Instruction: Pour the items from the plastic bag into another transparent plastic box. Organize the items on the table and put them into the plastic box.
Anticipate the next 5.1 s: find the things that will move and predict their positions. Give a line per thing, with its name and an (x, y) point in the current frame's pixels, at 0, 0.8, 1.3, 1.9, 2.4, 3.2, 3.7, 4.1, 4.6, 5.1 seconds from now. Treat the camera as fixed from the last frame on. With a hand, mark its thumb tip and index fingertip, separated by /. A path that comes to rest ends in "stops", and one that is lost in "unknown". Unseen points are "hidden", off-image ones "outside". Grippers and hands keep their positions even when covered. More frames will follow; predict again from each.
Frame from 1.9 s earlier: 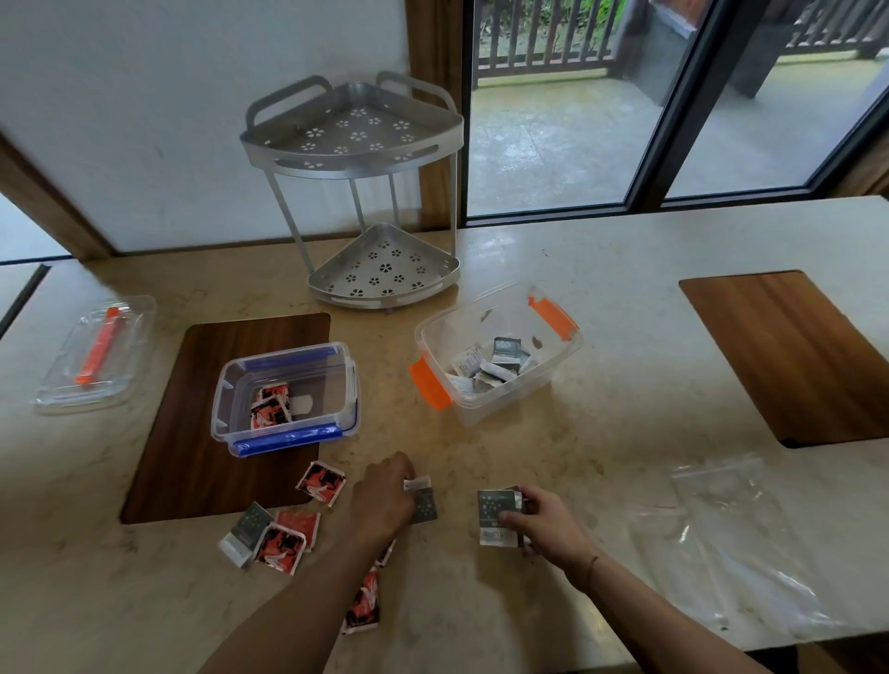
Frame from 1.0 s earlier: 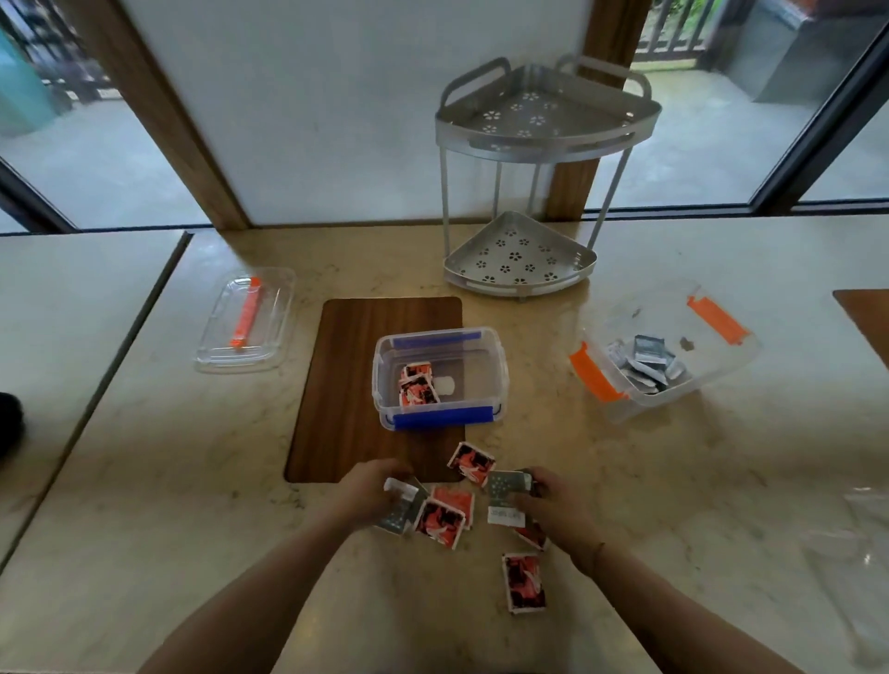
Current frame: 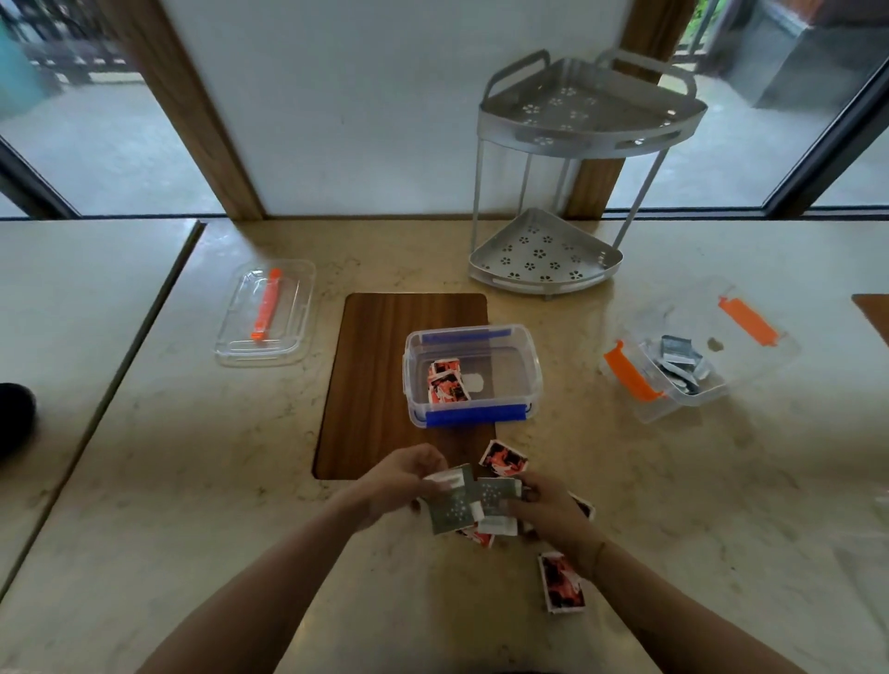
green and white sachet bunch: (499, 506) (731, 463) (744, 350) (679, 351) (678, 349) hidden hidden hidden hidden hidden
green and white sachet: (454, 491) (704, 469) (729, 363) hidden hidden hidden hidden hidden hidden hidden
green and white sachet: (449, 513) (693, 483) (719, 380) hidden hidden hidden hidden hidden hidden hidden
left hand: (452, 488)/(452, 474) (707, 456)/(694, 434) (723, 356)/(711, 347) (660, 357)/(663, 357) (675, 347)/(658, 337) (550, 430)/(548, 428) (472, 527)/(473, 500) (483, 522)/(487, 485) (481, 524)/(485, 493) (490, 524)/(493, 502)
right hand: (503, 496)/(499, 486) (729, 482)/(722, 450) (753, 364)/(737, 333) (685, 362)/(698, 357) (689, 347)/(686, 346) (608, 431)/(597, 409) (558, 540)/(546, 515) (559, 587)/(541, 542) (563, 584)/(553, 548) (565, 570)/(560, 559)

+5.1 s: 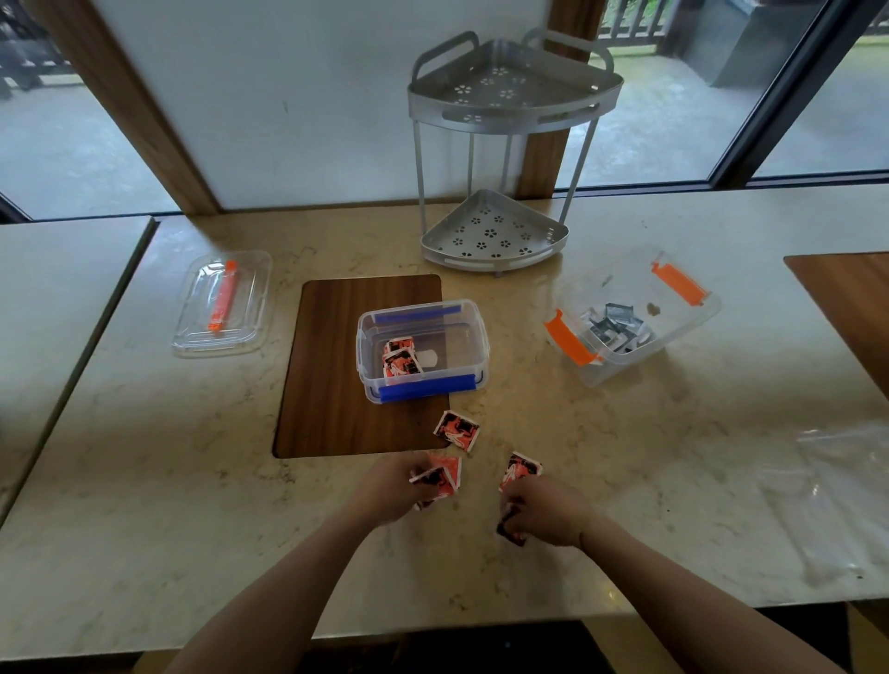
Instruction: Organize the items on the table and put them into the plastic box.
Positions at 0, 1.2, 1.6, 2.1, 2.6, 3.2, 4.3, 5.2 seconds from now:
red-orange sachet: (447, 468) (449, 471) (462, 435) (461, 431) (481, 450) (534, 451) (612, 462) (578, 448)
red and black sachet: (521, 472) (521, 472) (521, 472) (521, 472) (521, 472) (521, 472) (573, 473) (564, 457)
red and black sachet: (511, 524) (524, 444) (530, 438) (552, 445) (532, 451) (556, 448) (626, 457) hidden
left hand: (440, 485)/(445, 466) (448, 466)/(451, 447) (461, 424)/(465, 416) (461, 425)/(463, 411) (477, 452)/(477, 440) (540, 464)/(524, 445) (568, 467)/(557, 456) (558, 453)/(540, 437)
right hand: (510, 522)/(508, 513) (528, 449)/(526, 435) (530, 440)/(532, 428) (554, 451)/(554, 439) (535, 455)/(535, 436) (546, 453)/(546, 436) (624, 466)/(616, 448) (575, 460)/(569, 440)

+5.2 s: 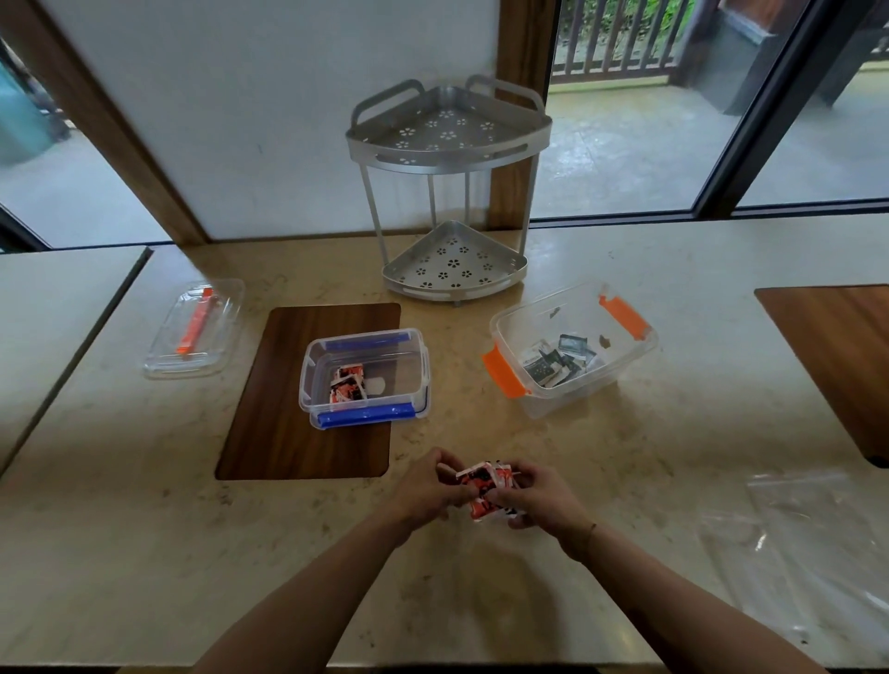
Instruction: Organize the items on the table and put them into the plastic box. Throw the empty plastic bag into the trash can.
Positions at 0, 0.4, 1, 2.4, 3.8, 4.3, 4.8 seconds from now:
red-orange sachet: (497, 484) (423, 425) (361, 375) hidden hidden hidden hidden
red and black sachet: (482, 492) (412, 434) (359, 384) (383, 379) (388, 378) (388, 378) hidden
left hand: (476, 488)/(464, 471) (402, 442)/(401, 432) (345, 384)/(344, 380) (374, 372)/(373, 372) (475, 411)/(476, 373) (737, 553)/(727, 501) (808, 572)/(796, 526)
right hand: (491, 497)/(491, 475) (413, 434)/(422, 413) (362, 378)/(372, 370) (385, 366)/(377, 364) (500, 406)/(513, 384) (852, 606)/(865, 578) outside

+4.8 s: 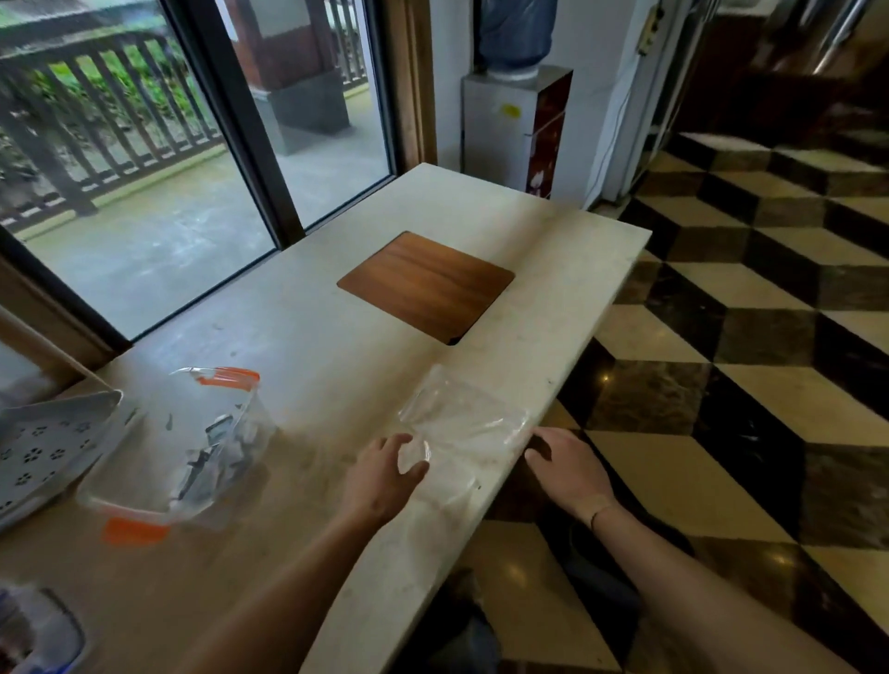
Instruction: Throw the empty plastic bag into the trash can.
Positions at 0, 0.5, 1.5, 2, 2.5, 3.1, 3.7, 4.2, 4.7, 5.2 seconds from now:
small clear plastic bag: (442, 479) (442, 479) (438, 464) (483, 405) (611, 409) (730, 455) (673, 493) (609, 531) (601, 540) hidden
large clear plastic bag: (468, 420) (468, 420) (465, 408) (527, 377) (683, 404) (827, 479) (751, 529) (658, 558) hidden hidden
left hand: (426, 459)/(412, 434) (420, 437)/(405, 422) (412, 439)/(412, 441) (454, 395)/(455, 392) (598, 384)/(596, 381) (711, 432)/(710, 430) (653, 472)/(653, 469) (600, 529)/(606, 525) (599, 534)/(603, 537) (590, 547)/(582, 543)
right hand: (527, 444)/(529, 426) (496, 405)/(501, 382) (495, 405)/(493, 401) (561, 382)/(564, 386) (727, 415)/(724, 423) (887, 487)/(867, 497) (790, 537)/(777, 539) (681, 555)/(677, 565) (655, 568)/(651, 570) (640, 581)/(641, 583)

